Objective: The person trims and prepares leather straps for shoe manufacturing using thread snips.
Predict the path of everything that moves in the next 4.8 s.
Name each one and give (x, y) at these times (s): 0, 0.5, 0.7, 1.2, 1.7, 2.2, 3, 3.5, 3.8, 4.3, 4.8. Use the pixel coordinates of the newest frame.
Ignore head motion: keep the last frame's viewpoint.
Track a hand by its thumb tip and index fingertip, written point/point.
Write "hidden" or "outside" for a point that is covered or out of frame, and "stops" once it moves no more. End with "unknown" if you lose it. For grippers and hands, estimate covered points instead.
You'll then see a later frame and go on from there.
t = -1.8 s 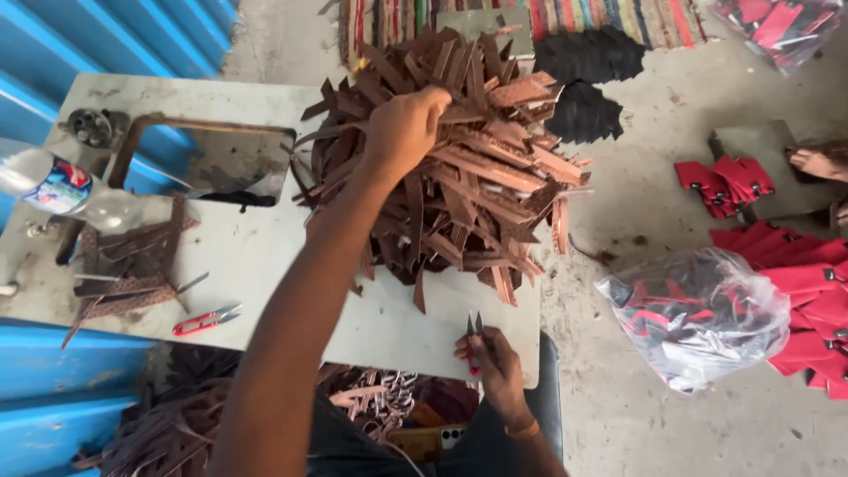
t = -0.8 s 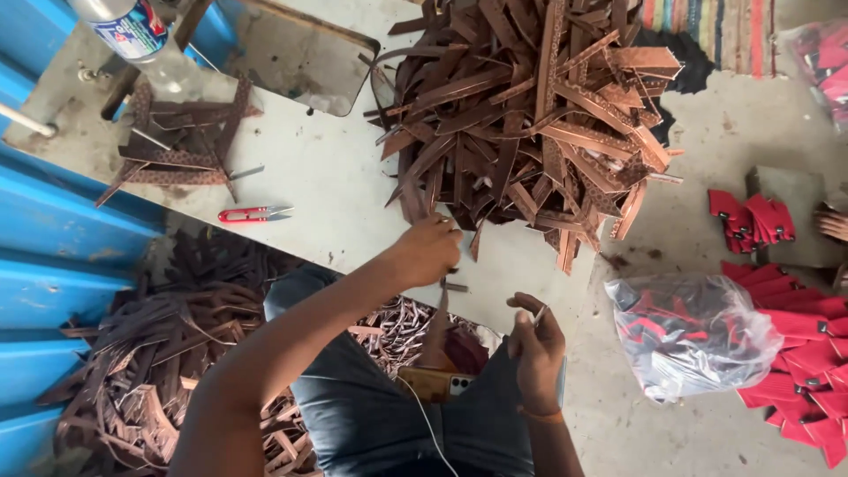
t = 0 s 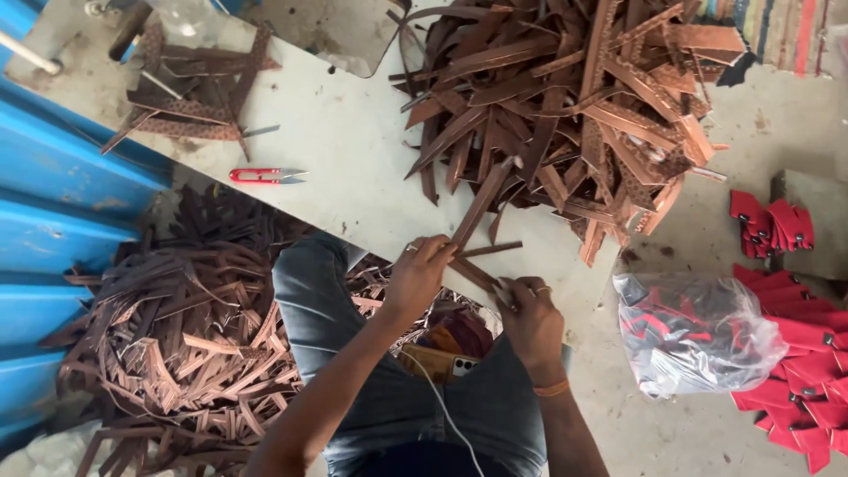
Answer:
red-handled thread snips: (505, 295) (504, 263) (477, 270) (477, 271) (472, 265) (472, 258) (473, 260) (480, 266) stops
left hand: (450, 264)/(452, 251) (461, 266)/(455, 258) (466, 269)/(461, 254) (458, 263)/(458, 257) (463, 255)/(460, 256) (464, 262)/(462, 253) (462, 263)/(461, 261) (458, 261)/(460, 255) (460, 263)/(460, 257) (454, 255)/(457, 253) (459, 266)/(459, 255)
right hand: (502, 296)/(508, 278) (488, 261)/(498, 251) (475, 270)/(480, 258) (480, 273)/(481, 258) (476, 267)/(477, 255) (474, 262)/(475, 252) (473, 261)/(477, 249) (480, 265)/(482, 255) (477, 265)/(484, 261) (481, 262)/(486, 257) (482, 264)/(494, 260)

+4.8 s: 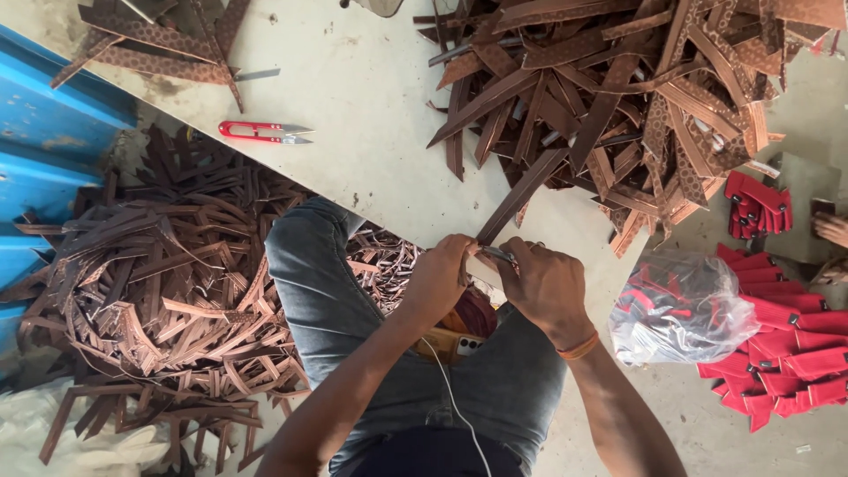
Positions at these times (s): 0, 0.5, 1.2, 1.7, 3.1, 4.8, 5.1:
red-handled thread snips: (498, 256) (495, 254) (498, 258) (495, 259) (481, 301) (341, 357) (700, 142)
brown V-shaped leather strap: (490, 229) (490, 229) (489, 230) (492, 233) (464, 269) (186, 324) hidden
left hand: (469, 254)/(470, 242) (462, 241)/(467, 238) (460, 236)/(464, 237) (466, 234)/(470, 238) (410, 277)/(422, 275) (346, 324)/(337, 296) (398, 301)/(406, 294)
right hand: (499, 257)/(512, 255) (498, 254)/(510, 255) (495, 260)/(505, 252) (491, 261)/(502, 257) (466, 301)/(472, 294) (367, 349)/(329, 310) (676, 160)/(700, 156)

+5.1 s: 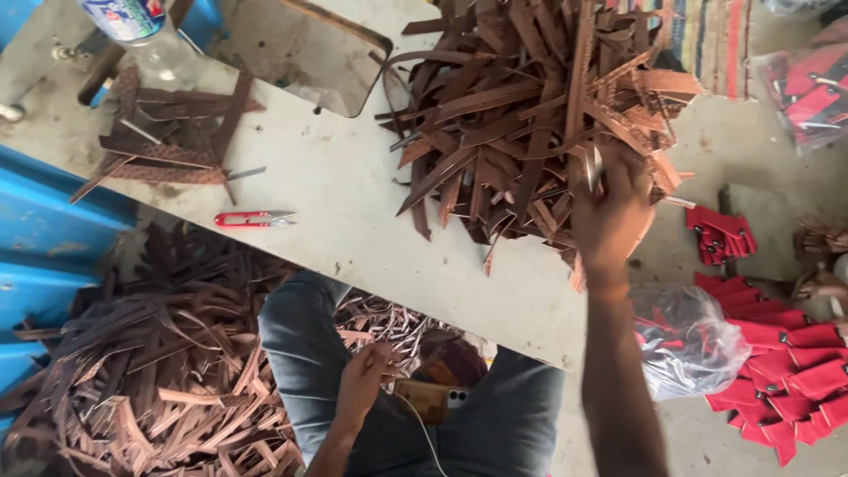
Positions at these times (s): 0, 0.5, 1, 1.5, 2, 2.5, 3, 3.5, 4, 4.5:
red-handled thread snips: (592, 170) (464, 309) (483, 284) (461, 303) (467, 307) (477, 301) (458, 299) (453, 296) (456, 295) (460, 292)
brown V-shaped leather strap: (620, 133) (450, 277) (442, 271) stops
thin dark leather strip: hidden (482, 275) (458, 283) (452, 285) (446, 288) hidden hidden hidden (425, 288) hidden
left hand: (383, 354)/(390, 347) (433, 311)/(434, 298) (435, 299)/(437, 285) (440, 298)/(436, 287) (439, 300)/(430, 286) (434, 293)/(432, 281) (435, 283)/(435, 284) (436, 293)/(437, 284) (431, 284)/(432, 280) (430, 285)/(433, 282)
right hand: (580, 186)/(595, 180) (462, 310)/(463, 288) (477, 285)/(482, 273) (449, 306)/(446, 303) (452, 302)/(463, 287) (461, 300)/(469, 284) (454, 297)/(461, 288) (451, 292)/(455, 289) stops

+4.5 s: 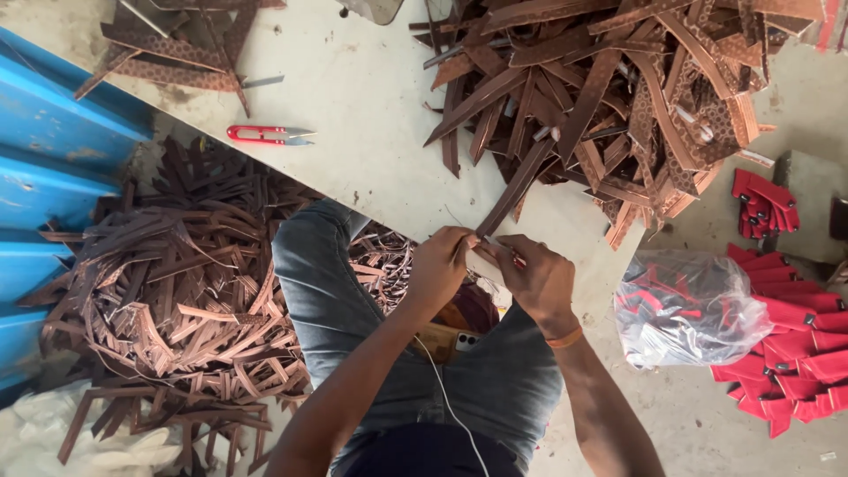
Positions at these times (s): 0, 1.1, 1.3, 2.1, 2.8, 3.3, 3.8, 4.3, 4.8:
red-handled thread snips: (504, 253) (495, 251) (495, 251) (492, 257) (494, 265) (482, 289) (481, 343) (470, 367) (674, 198)
brown V-shaped leather strap: (488, 225) (485, 225) (486, 227) (483, 230) (452, 239) (442, 263) (411, 287) (399, 316) (130, 223)
thin dark leather strip: hidden (450, 245) (448, 245) (441, 241) (393, 260) (388, 280) hidden hidden hidden
left hand: (469, 239)/(472, 236) (466, 236)/(467, 234) (469, 241)/(470, 236) (457, 231)/(462, 240) (409, 247)/(421, 248) (398, 270)/(415, 274) (347, 271)/(366, 272) (387, 278)/(412, 303) (264, 292)/(277, 278)
right hand: (494, 248)/(502, 243) (492, 251)/(505, 247) (485, 249)/(501, 248) (488, 258)/(502, 252) (481, 262)/(499, 252) (478, 296)/(480, 273) (491, 347)/(484, 317) (480, 368)/(464, 334) (660, 188)/(667, 186)

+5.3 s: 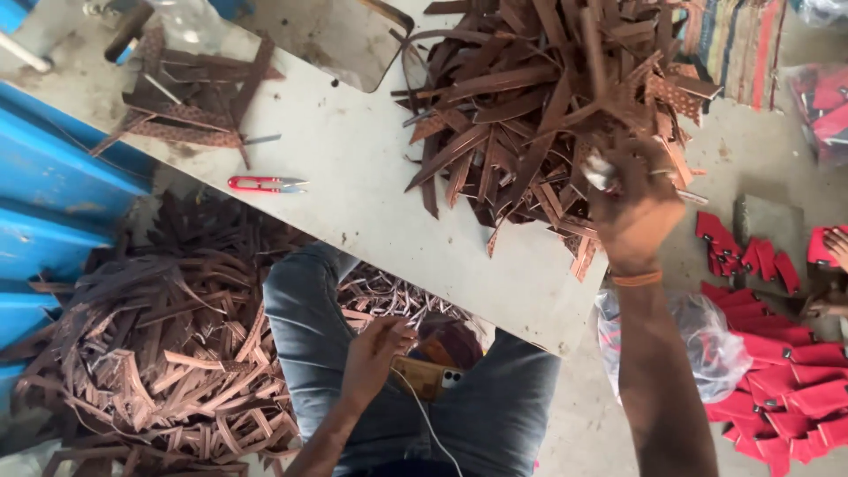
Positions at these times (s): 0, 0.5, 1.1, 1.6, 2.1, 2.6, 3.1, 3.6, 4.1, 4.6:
red-handled thread snips: (599, 172) (463, 299) (470, 275) (462, 288) (472, 283) (466, 315) (481, 333) (514, 330) (500, 349) (528, 301)
brown V-shaped leather strap: (603, 103) (440, 254) (445, 256) (446, 255) (451, 262) (439, 267) (439, 267) (439, 267) (439, 267) (396, 290)
thin dark leather strip: hidden (469, 251) (457, 269) (408, 273) (358, 278) (387, 305) (396, 308) (388, 309) hidden hidden
left hand: (397, 326)/(406, 321) (422, 279)/(419, 264) (446, 284)/(438, 264) (438, 280)/(438, 267) (380, 269)/(397, 274) (403, 302)/(423, 309) (402, 301)/(419, 310) (400, 304)/(416, 312) (388, 303)/(385, 315) (390, 289)/(388, 272)
right hand: (586, 182)/(604, 160) (466, 301)/(459, 285) (473, 279)/(467, 256) (451, 285)/(451, 271) (459, 287)/(466, 271) (449, 309)/(446, 303) (467, 324)/(464, 316) (500, 322)/(498, 321) (482, 345)/(478, 342) (538, 341)/(532, 334)

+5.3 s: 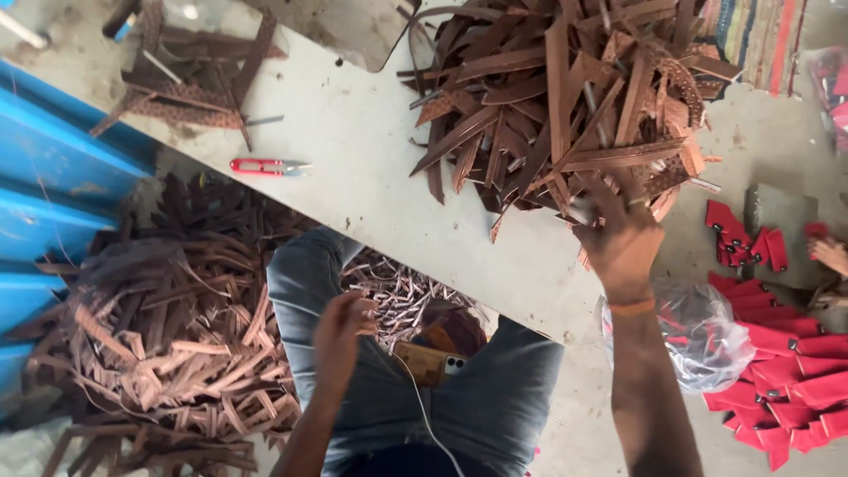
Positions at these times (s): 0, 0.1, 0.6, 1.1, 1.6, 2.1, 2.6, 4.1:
red-handled thread snips: (583, 216) (594, 186) (491, 299) (500, 270) (507, 287) (480, 270) (475, 267) (470, 264)
brown V-shaped leather strap: (576, 160) (594, 156) (465, 248) stops
left hand: (352, 305)/(357, 295) (387, 302)/(391, 291) (443, 287)/(442, 276) (453, 274)/(456, 256) (459, 266)/(460, 261) (462, 263)/(462, 262) (464, 264)/(463, 264) (457, 254)/(455, 255)
right hand: (590, 211)/(593, 177) (598, 193)/(600, 157) (493, 293)/(487, 270) (498, 267)/(497, 256) (486, 282)/(494, 263) (484, 273)/(483, 258) (483, 268)/(480, 257) (480, 266)/(476, 259)

